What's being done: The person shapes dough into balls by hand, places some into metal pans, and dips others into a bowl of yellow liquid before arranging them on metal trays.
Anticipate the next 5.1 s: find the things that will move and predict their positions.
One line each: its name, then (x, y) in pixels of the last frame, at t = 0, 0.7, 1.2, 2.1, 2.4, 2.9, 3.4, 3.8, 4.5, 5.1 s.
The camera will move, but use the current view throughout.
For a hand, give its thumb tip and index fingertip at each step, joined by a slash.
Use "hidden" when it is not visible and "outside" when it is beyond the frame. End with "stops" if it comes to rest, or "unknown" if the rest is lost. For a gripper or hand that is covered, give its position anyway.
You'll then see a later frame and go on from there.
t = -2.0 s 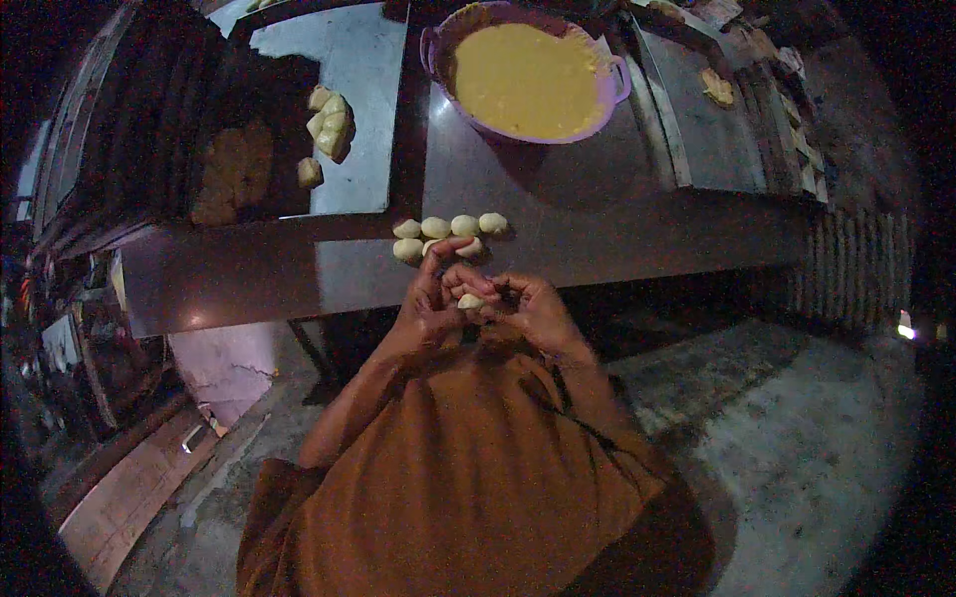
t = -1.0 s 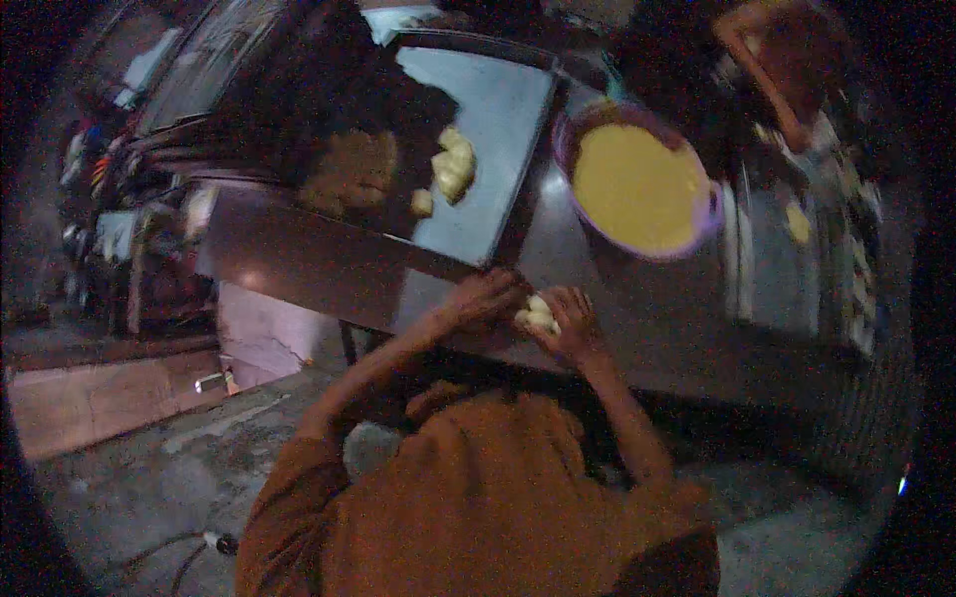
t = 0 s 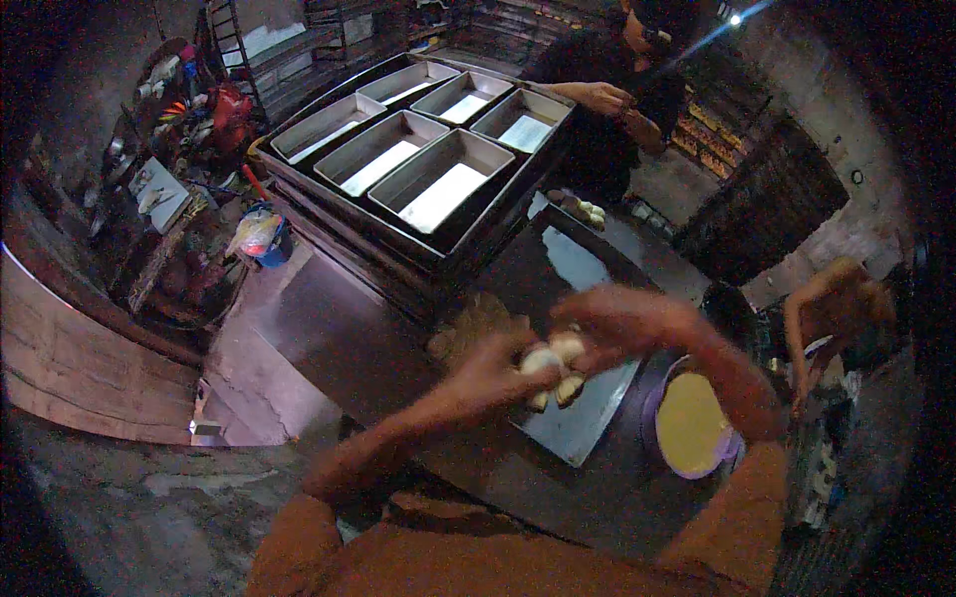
cluster of pale dough balls: (553, 355) (462, 175) (451, 177) stops
pale dough piece: (538, 400) (538, 400) (550, 392) (604, 445) (627, 468) (734, 356) (709, 354) (727, 355) (653, 459) (618, 489)
left hand: (558, 374)/(543, 361) (453, 194)/(445, 161) (438, 196)/(421, 176) (603, 424)/(609, 403) (648, 480)/(647, 462) (599, 432)/(596, 432) (561, 420)/(559, 419) (602, 414)/(602, 415) (644, 457)/(641, 450) (617, 465)/(614, 472)
right hand: (580, 377)/(561, 338) (479, 166)/(464, 130) (540, 396)/(549, 396) (545, 436)/(549, 414) (605, 499)/(592, 478) (727, 359)/(725, 342) (705, 358)/(695, 346) (725, 361)/(719, 340) (634, 488)/(647, 471) (624, 503)/(636, 488)

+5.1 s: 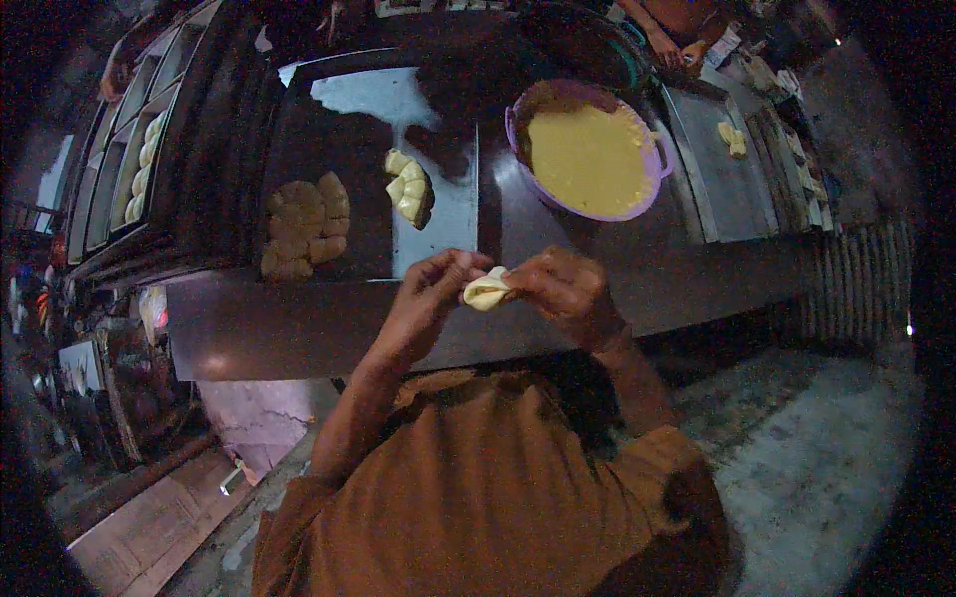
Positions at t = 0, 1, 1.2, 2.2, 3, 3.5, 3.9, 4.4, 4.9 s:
pale dough piece: (487, 290) (490, 281) (492, 287) (498, 315) (536, 277) (542, 267) stops
pale dough piece: hidden hidden hidden hidden hidden (409, 245) (441, 303) (494, 264) (550, 274)
left hand: (473, 260)/(487, 266) (481, 266)/(487, 258) (487, 277)/(494, 270) (503, 310)/(486, 262) (408, 223)/(392, 219) (396, 225)/(395, 236) (422, 211)/(419, 217) (437, 210)/(440, 202) (529, 243)/(521, 207)
right hand: (518, 298)/(511, 275) (497, 299)/(496, 278) (506, 300)/(498, 282) (517, 308)/(514, 296) (512, 294)/(514, 277) (413, 247)/(416, 246) (452, 307)/(443, 299) (487, 290)/(490, 258) (559, 285)/(563, 258)

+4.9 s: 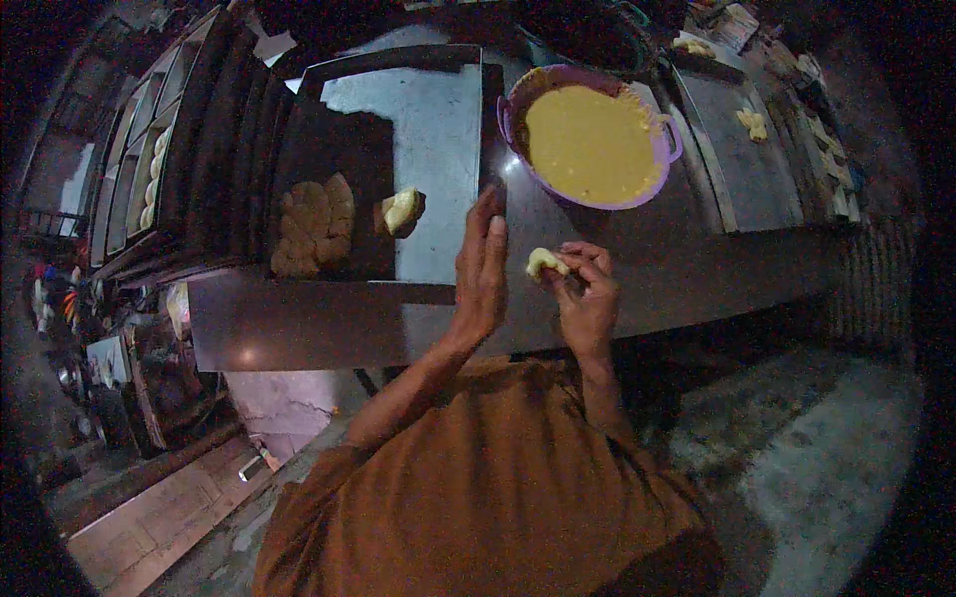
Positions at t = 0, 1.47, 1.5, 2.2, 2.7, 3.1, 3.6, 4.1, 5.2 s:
pale dough piece: (545, 264) (538, 151) (534, 151) (511, 205) (534, 225) (550, 239) (662, 51) (594, 75) (532, 169)
left hand: (511, 233)/(510, 197) (515, 126)/(514, 135) (516, 123)/(514, 132) (502, 169)/(503, 177) (520, 243)/(515, 214) (528, 259)/(557, 213) (427, 217)/(429, 218) (424, 281)/(430, 280) (484, 162)/(512, 165)
right hand: (555, 276)/(557, 248) (562, 141)/(548, 132) (569, 141)/(553, 129) (525, 195)/(514, 185) (502, 251)/(486, 238) (569, 251)/(549, 239) (670, 59)/(660, 37) (600, 76)/(579, 72) (566, 172)/(559, 146)

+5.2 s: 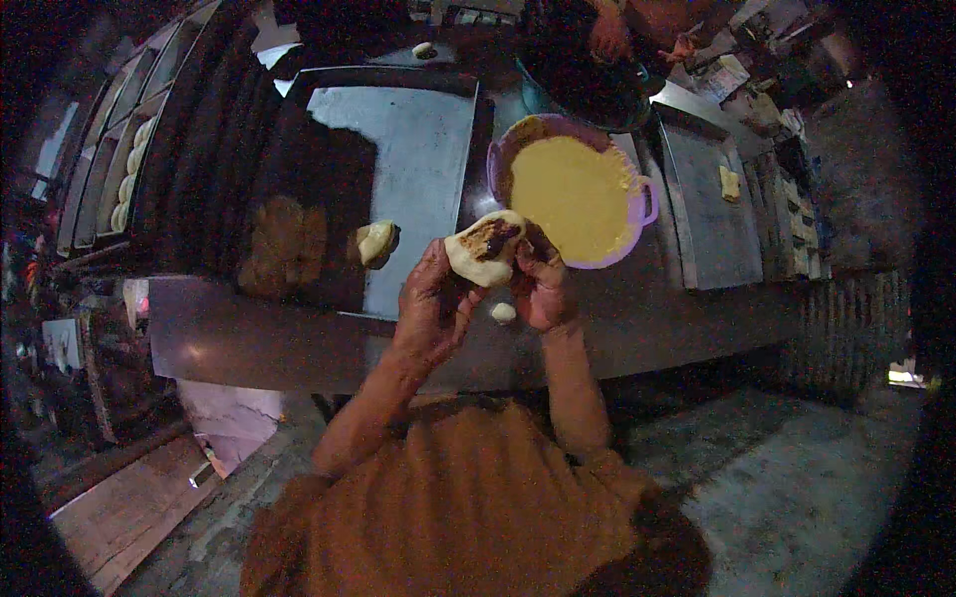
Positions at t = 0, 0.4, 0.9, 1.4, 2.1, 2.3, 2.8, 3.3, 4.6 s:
pale dough piece: (485, 248) (432, 286) (390, 327) (394, 313) (436, 307) (462, 324) (488, 370) (488, 345) hidden
left hand: (436, 242)/(466, 244) (430, 298)/(427, 275) (391, 291)/(416, 298) (387, 318)/(400, 289) (433, 293)/(446, 286) (453, 318)/(459, 313) (484, 363)/(481, 353) (480, 343)/(477, 294) (374, 248)/(376, 231)
right hand: (521, 251)/(516, 220) (467, 306)/(454, 278) (430, 322)/(417, 313) (408, 314)/(420, 301) (461, 332)/(444, 319) (471, 327)/(465, 306) (498, 365)/(498, 367) (491, 351)/(494, 335) (384, 242)/(379, 230)

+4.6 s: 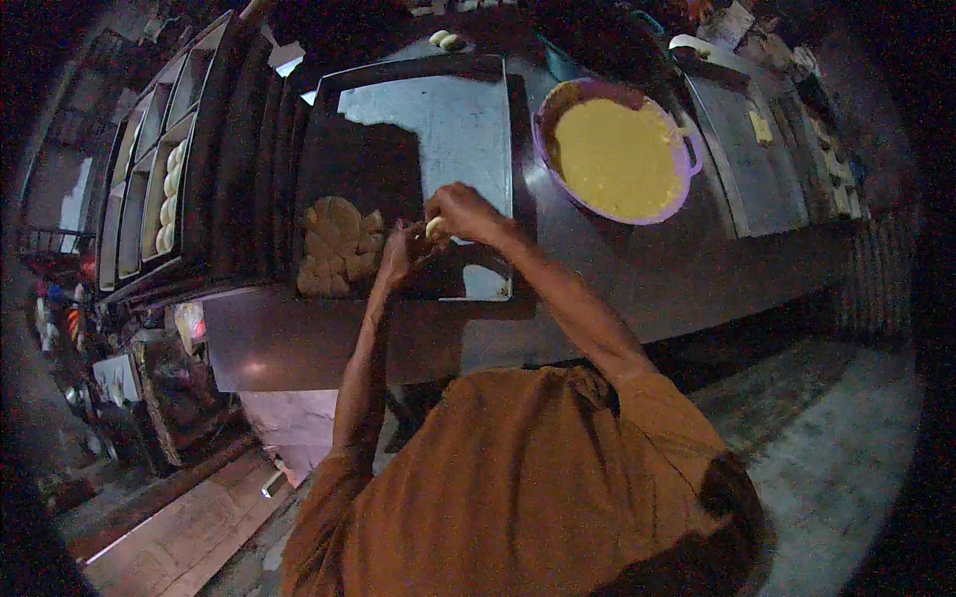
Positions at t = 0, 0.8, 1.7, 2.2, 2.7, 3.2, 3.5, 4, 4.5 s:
pale dough piece: hidden (435, 264) (463, 259) (553, 273) (631, 67) (595, 82) (600, 78) (574, 188) (528, 250)
pale dough piece: hidden (417, 260) (442, 244) stops
lumpy pale dough piece: (438, 227) (475, 201) stops
left hand: (428, 236)/(428, 220) (416, 253)/(429, 258) (408, 253)/(425, 240) (580, 281)/(582, 247) (449, 252)/(455, 254) (422, 288)/(429, 286) (425, 274)/(429, 272) (545, 216)/(572, 215) (484, 235)/(504, 240)
right hand: (439, 229)/(432, 218) (448, 257)/(436, 235) (463, 258)/(463, 238) (551, 284)/(540, 269) (633, 73)/(620, 57) (594, 80)/(579, 81) (599, 78)/(582, 73) (588, 202)/(567, 147) (548, 283)/(542, 259)

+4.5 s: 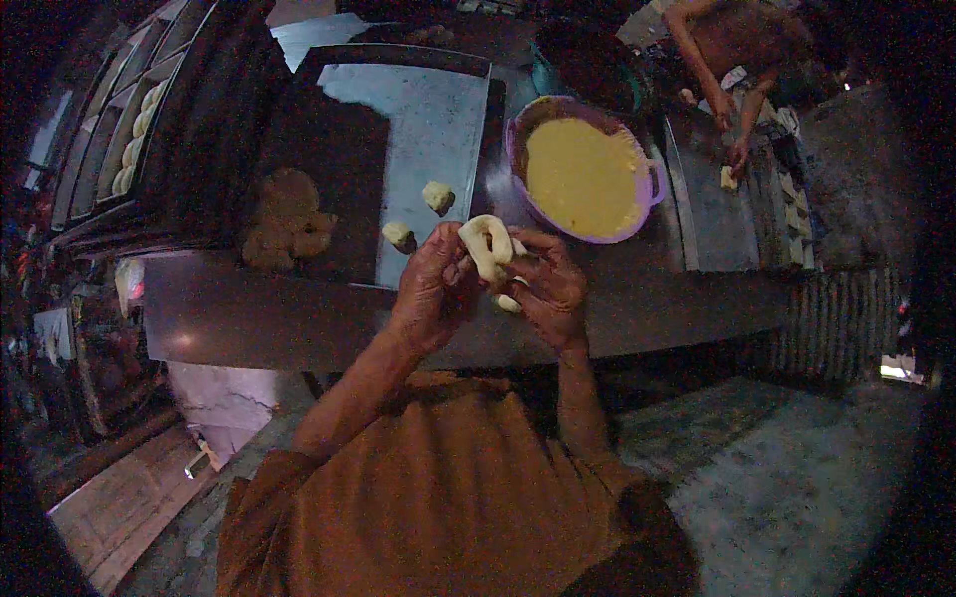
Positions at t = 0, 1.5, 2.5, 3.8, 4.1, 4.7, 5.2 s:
pale dough piece: (487, 246) (424, 278) (481, 293) (540, 290) stops
pale dough piece: (396, 233) (396, 233) (396, 233) (401, 235) (385, 234) (453, 240) (463, 262)
left hand: (447, 223)/(465, 233) (419, 272)/(430, 248) (484, 295)/(487, 283) (392, 241)/(385, 228) (392, 238)/(388, 216) (420, 237)/(443, 240) (422, 213)/(468, 208)
right hand: (501, 283)/(500, 257) (447, 284)/(458, 267) (486, 288)/(490, 271) (539, 303)/(542, 289) (501, 290)/(504, 275) (459, 254)/(465, 230) (467, 274)/(464, 250)

